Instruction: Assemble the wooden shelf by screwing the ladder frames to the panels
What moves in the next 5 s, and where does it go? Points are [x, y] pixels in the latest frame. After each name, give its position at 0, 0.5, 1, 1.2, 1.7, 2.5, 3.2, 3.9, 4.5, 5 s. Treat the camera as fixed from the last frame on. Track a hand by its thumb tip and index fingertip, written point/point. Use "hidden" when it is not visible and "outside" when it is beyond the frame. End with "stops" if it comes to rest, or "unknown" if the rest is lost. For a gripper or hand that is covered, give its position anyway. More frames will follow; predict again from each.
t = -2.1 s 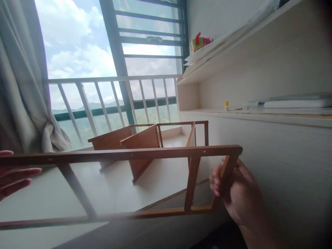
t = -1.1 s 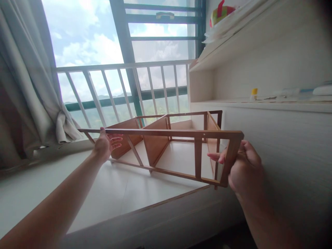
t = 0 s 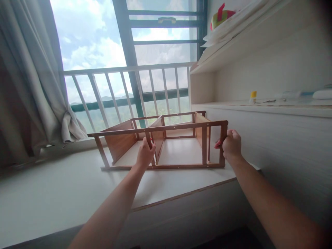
wooden ladder frame: [150, 147] [154, 144] [154, 145] [154, 144] [157, 147] [159, 148] [159, 146] stops
small metal screw: hidden hidden hidden hidden hidden hidden [160, 124] [148, 133] [151, 131] [151, 129]
left hand: [155, 143]/[152, 141] [156, 143]/[156, 143] [157, 144]/[156, 148] [157, 144]/[156, 148] [159, 147]/[158, 150] [160, 147]/[158, 143] [161, 146]/[155, 137] stops
right hand: [228, 130]/[224, 133] [232, 137]/[227, 141] [238, 142]/[235, 148] [259, 124]/[251, 129] [258, 98]/[261, 97] [251, 97]/[258, 96] [162, 126]/[161, 123] [150, 133]/[151, 133] [152, 132]/[153, 130] [152, 131]/[154, 128]

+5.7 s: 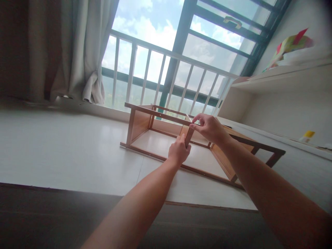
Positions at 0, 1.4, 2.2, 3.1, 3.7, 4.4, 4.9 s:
small white screwdriver: hidden hidden [195, 123] [197, 125] [191, 140] [197, 143] [189, 128]
left hand: [188, 145]/[186, 135] [192, 146]/[186, 135] [188, 144]/[184, 134] [190, 145]/[185, 136] [182, 139]/[180, 142] [203, 148]/[197, 153] [193, 131]/[186, 130]
right hand: [191, 125]/[194, 124] [192, 126]/[193, 124] [188, 124]/[191, 123] [190, 126]/[193, 122] [194, 145]/[192, 146] [205, 144]/[195, 136] [202, 144]/[195, 137]

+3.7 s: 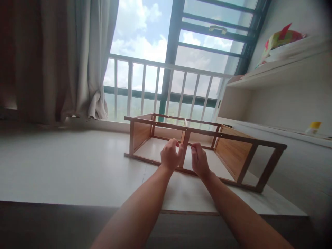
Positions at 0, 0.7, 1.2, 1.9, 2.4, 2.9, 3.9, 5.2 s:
small white screwdriver: [190, 145] [195, 147] [184, 134] [187, 134] [185, 152] [187, 148] [193, 136] [182, 134]
left hand: [181, 144]/[179, 147] [201, 151]/[196, 157] [187, 136]/[182, 136] [191, 135]/[186, 136] [189, 150]/[182, 152] [187, 147]/[188, 151] [187, 152]/[182, 149] [187, 153]/[183, 152]
right hand: [193, 149]/[191, 150] [203, 147]/[192, 140] [200, 148]/[194, 141] [196, 148]/[193, 147] [184, 159]/[183, 149] [191, 154]/[188, 149] [195, 144]/[191, 139] [186, 136]/[188, 139]

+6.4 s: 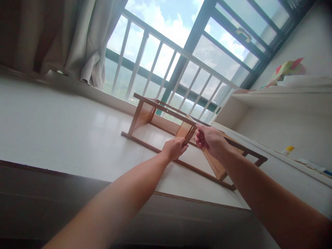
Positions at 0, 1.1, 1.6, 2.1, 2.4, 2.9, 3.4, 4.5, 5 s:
right hand: [197, 123]/[198, 135] [195, 128]/[203, 135] [200, 131]/[203, 132] [201, 132]/[203, 134] [200, 132]/[202, 135] [200, 130]/[203, 131] [198, 125]/[196, 135] [201, 132]/[204, 135] [200, 133]/[204, 137]

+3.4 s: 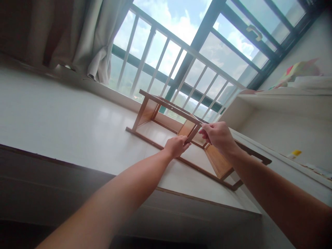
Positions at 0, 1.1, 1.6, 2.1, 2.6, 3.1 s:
right hand: [202, 124]/[200, 134] [205, 131]/[208, 134] stops

